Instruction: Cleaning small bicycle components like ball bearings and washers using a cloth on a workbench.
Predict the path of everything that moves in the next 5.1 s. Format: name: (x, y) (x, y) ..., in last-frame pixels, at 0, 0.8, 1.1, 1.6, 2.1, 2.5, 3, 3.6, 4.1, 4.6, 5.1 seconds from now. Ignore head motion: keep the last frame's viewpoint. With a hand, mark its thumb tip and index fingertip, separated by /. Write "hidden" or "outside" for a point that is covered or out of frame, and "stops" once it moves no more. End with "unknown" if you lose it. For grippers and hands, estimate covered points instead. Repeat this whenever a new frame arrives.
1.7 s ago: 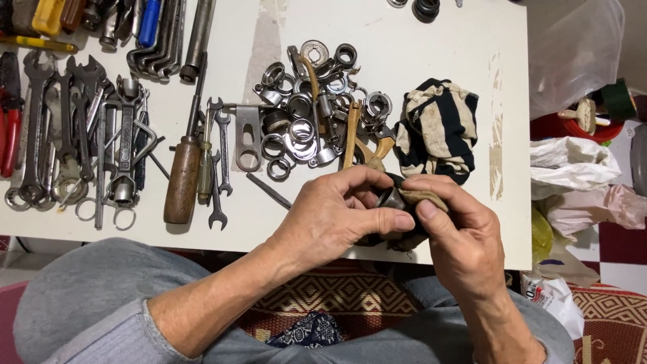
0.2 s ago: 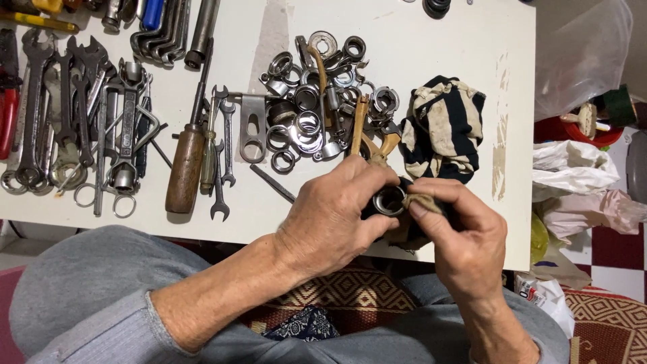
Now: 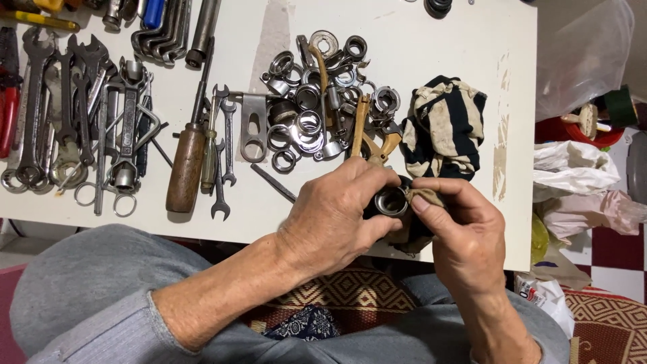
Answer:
cylindrical metal bearing cone: (391, 201) (391, 200) (391, 198) (386, 197) (390, 194) (389, 192) (390, 197) (393, 199) (394, 194) (391, 196) (398, 187)
left hand: (392, 222)/(393, 185) (396, 228)/(395, 185) (398, 225)/(395, 185) (396, 222)/(389, 191) (395, 222)/(392, 184) (391, 216)/(389, 181) (400, 226)/(393, 184) (400, 225)/(394, 197) (403, 221)/(396, 186) (400, 221)/(395, 195) (390, 183)/(405, 187)
right hand: (418, 207)/(417, 186) (422, 203)/(418, 187) (419, 205)/(418, 188) (412, 208)/(411, 189) (416, 207)/(416, 187) (411, 214)/(411, 195) (419, 208)/(415, 190) (419, 205)/(415, 189) (421, 207)/(420, 186) (417, 218)/(415, 198) (444, 201)/(445, 182)

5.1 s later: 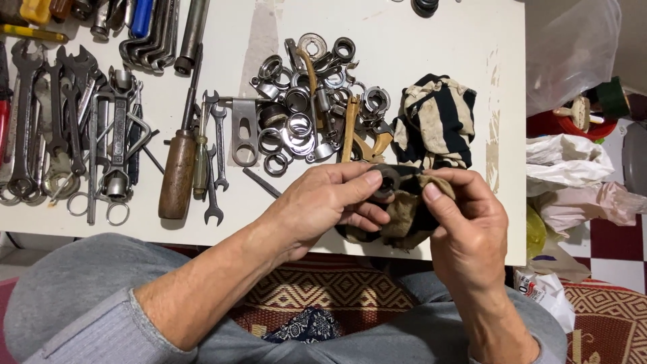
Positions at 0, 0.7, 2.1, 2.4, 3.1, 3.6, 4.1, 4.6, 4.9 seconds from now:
cylindrical metal bearing cone: (385, 183) (388, 192) (386, 197) (389, 181) (394, 190) (389, 183) stops
dirty black and tan wiping cloth: (406, 212) (408, 211) (405, 212) (417, 212) (412, 219) (403, 220) (396, 220) stops
left hand: (376, 179)/(392, 182) (377, 179)/(394, 194) (377, 188)/(394, 193) (370, 169)/(395, 178) (376, 190)/(396, 176) (376, 189)/(388, 167) (377, 195)/(389, 163) (376, 188)/(389, 168) (378, 190)/(393, 167)
right hand: (431, 194)/(432, 175) (417, 202)/(415, 182) (412, 206)/(409, 191) (447, 188)/(459, 165) (420, 206)/(426, 182) (404, 212)/(401, 195) (400, 214)/(399, 198) (408, 206)/(408, 186) (402, 213)/(401, 198)

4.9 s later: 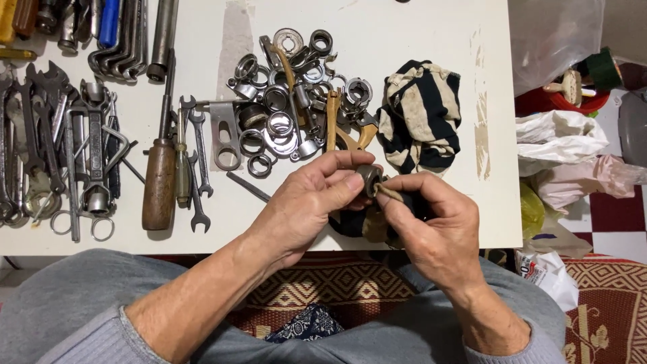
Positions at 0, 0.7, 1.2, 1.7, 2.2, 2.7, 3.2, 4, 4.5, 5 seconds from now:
left hand: (358, 185)/(372, 160) (362, 192)/(379, 175) (355, 185)/(367, 160) (358, 193)/(372, 167) (355, 191)/(367, 166) (364, 201)/(376, 172) (363, 202)/(380, 166) (362, 202)/(376, 170) (361, 196)/(376, 167) (363, 194)/(379, 168)
right hand: (385, 206)/(382, 191) (394, 193)/(392, 182) (403, 197)/(405, 170) (389, 204)/(387, 182) (388, 214)/(387, 198) (391, 199)/(388, 182) (406, 190)/(409, 173) (391, 203)/(396, 177) (386, 203)/(390, 189) (400, 191)/(406, 172)

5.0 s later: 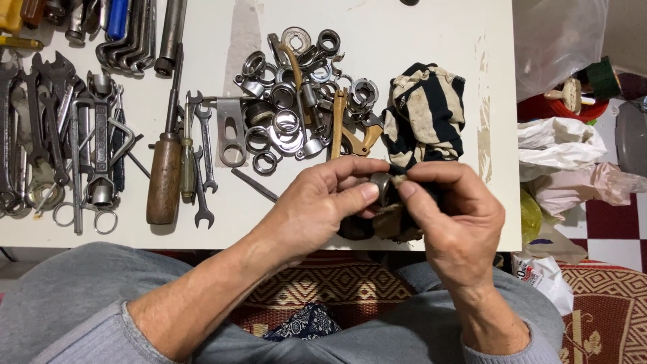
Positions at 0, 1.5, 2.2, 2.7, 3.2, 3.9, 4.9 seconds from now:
cylindrical metal bearing cone: (381, 188) (377, 177) (370, 173) (378, 188) (370, 187) (377, 177) outside
dirty black and tan wiping cloth: (391, 215) (380, 215) (381, 211) (387, 213) (397, 206) (413, 183) (413, 183)
left hand: (371, 195)/(387, 169) (362, 181)/(376, 156) (358, 174)/(368, 152) (364, 179)/(388, 168) (352, 163)/(385, 168) (361, 158)/(387, 175) (377, 181)/(381, 180)
right hand: (407, 193)/(414, 174) (404, 204)/(416, 184) (405, 209)/(413, 187) (404, 202)/(406, 182) (425, 179)/(423, 168) (365, 202)/(372, 155) outside

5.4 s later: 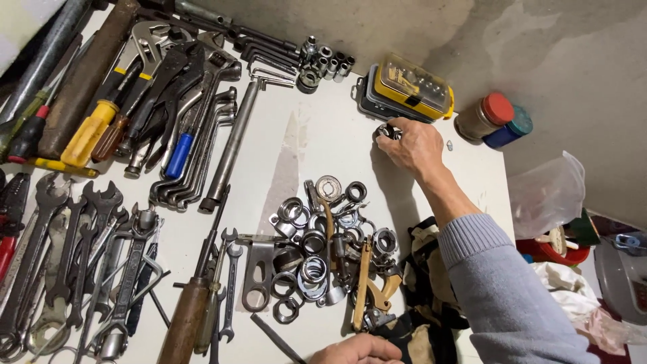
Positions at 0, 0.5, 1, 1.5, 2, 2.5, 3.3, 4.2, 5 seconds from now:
cylindrical metal bearing cone: (385, 132) (369, 154) stops
dirty black and tan wiping cloth: (417, 339) (417, 339) (417, 339) (417, 339) (417, 339) (417, 339) (417, 339) (436, 342) (440, 335)
dark metal ring: (356, 192) (356, 192) (356, 192) (353, 197) (392, 202) (458, 343) outside outside outside
left hand: outside/(396, 358) outside outside outside outside outside outside/(434, 361) outside/(396, 333) outside/(403, 342)
right hand: (384, 141)/(390, 124) (393, 151)/(393, 131) (362, 204)/(365, 183) (355, 208)/(355, 186) (404, 203)/(391, 184) (473, 350)/(442, 297) outside/(431, 320) outside/(474, 349) (493, 337)/(488, 321)

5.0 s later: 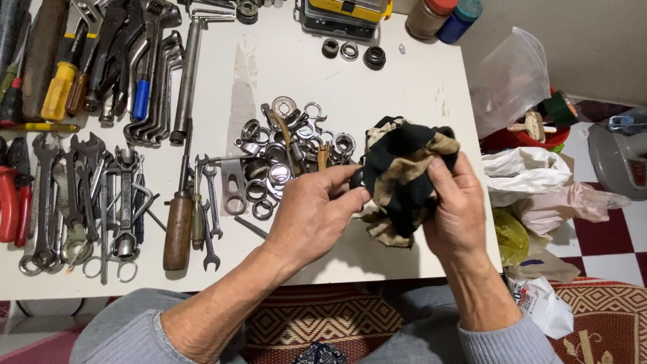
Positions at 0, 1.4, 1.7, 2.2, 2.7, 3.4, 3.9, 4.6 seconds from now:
dirty black and tan wiping cloth: (404, 180) (362, 238) (363, 237) (363, 234) (364, 234) (366, 221) (376, 217) (374, 218)
dark metal ring: (359, 180) (285, 235) (276, 237) stops
left hand: (362, 195)/(363, 176) (281, 247)/(280, 243) (273, 230)/(269, 226) (251, 224)/(238, 210) (248, 222)/(242, 209) (249, 172)/(229, 179) (243, 178)/(240, 170) (239, 186)/(230, 175)
right hand: (435, 157)/(431, 147) (369, 237)/(360, 221) (372, 236)/(365, 217) (375, 232)/(368, 213) (375, 232)/(368, 213) (381, 218)/(380, 203) (402, 210)/(389, 198) (387, 209)/(391, 200)

